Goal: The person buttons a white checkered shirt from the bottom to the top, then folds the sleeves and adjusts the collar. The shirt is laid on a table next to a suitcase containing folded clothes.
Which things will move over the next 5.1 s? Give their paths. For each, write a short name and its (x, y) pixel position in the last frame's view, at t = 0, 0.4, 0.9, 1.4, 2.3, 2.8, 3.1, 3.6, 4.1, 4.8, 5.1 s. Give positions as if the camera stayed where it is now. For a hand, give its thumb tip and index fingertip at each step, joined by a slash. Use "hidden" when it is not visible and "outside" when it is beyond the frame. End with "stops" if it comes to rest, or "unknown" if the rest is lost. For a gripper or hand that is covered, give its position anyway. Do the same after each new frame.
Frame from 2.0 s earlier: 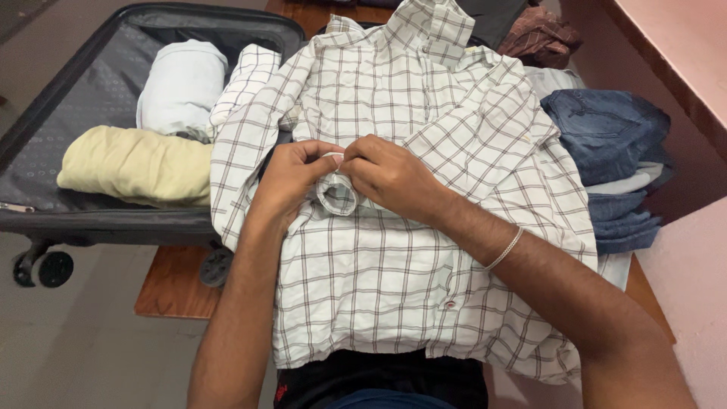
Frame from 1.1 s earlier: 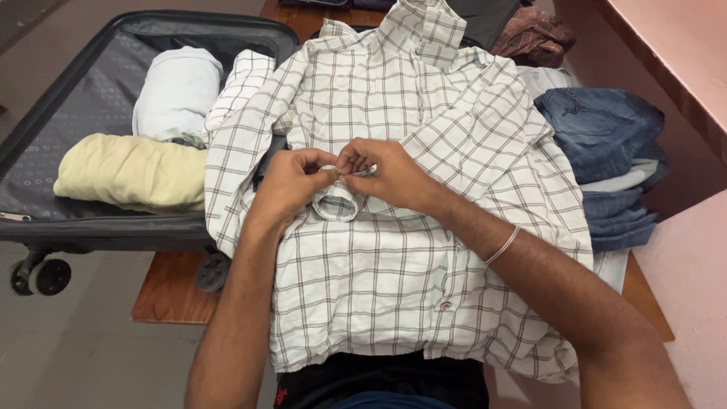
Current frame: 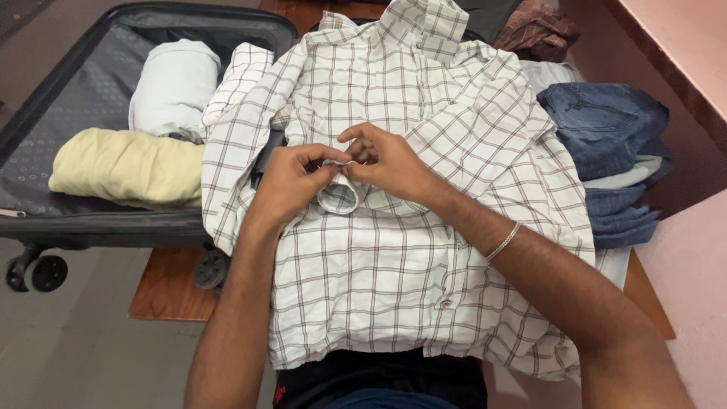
left hand: (335, 171)/(347, 158) (332, 169)/(340, 155) (329, 161)/(338, 152) (331, 159)/(340, 156) (335, 166)/(338, 164) (336, 165)/(342, 157) (338, 169)/(344, 164) (336, 164)/(341, 165) (335, 158)/(338, 165) (341, 166)/(341, 173) (331, 159)/(334, 168)
right hand: (345, 169)/(339, 140) (346, 166)/(345, 151) (345, 163)/(345, 154) (346, 165)/(346, 162) (351, 166)/(353, 161) (353, 162)/(350, 158) (356, 168)/(354, 163) (356, 164)/(350, 159) (349, 159)/(347, 156) (355, 165)/(352, 161) (345, 169)/(349, 162)

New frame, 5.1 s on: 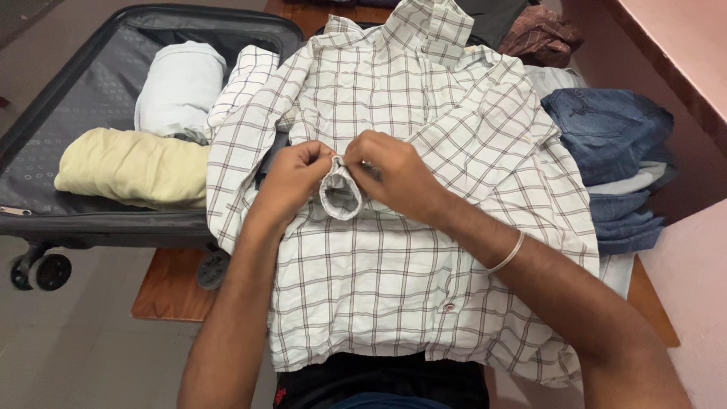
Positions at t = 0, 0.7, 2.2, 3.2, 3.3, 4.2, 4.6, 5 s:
left hand: (334, 159)/(336, 168) (338, 159)/(341, 165) (328, 233)/(314, 185) (355, 63)/(351, 54) (345, 63)/(335, 48) outside/(317, 2) (337, 22)/(329, 15) (267, 71)/(248, 70)
right hand: (348, 169)/(352, 162) (354, 167)/(350, 160) (445, 232)/(430, 215) (529, 63)/(535, 50) (515, 70)/(526, 61) (533, 41)/(535, 22) (472, 57)/(471, 41) (375, 118)/(369, 98)

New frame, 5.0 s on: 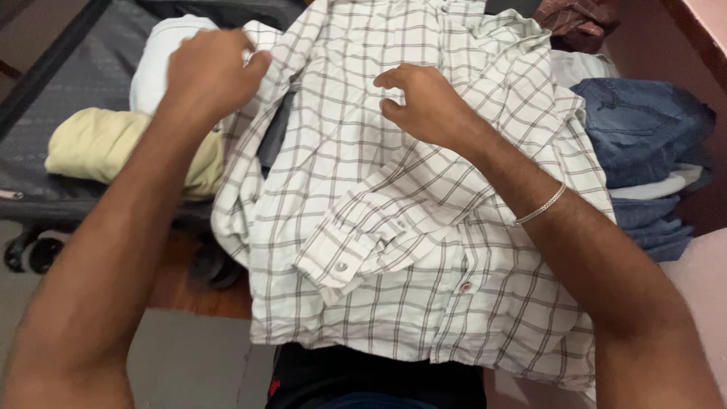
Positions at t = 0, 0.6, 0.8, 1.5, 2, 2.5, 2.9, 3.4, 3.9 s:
left hand: (269, 54)/(249, 53) (130, 116)/(117, 139) (63, 3)/(71, 34) (349, 9)/(341, 17) (329, 65)/(314, 60) (263, 14)/(258, 11) (330, 8)/(322, 12) (332, 20)/(329, 15) (300, 52)/(290, 46)
right hand: (385, 106)/(379, 84) (353, 133)/(346, 112) (340, 133)/(338, 118) (568, 143)/(522, 82) (573, 185)/(549, 168) (565, 215)/(569, 175) (633, 215)/(602, 178) (616, 246)/(598, 221) (406, 66)/(401, 63)

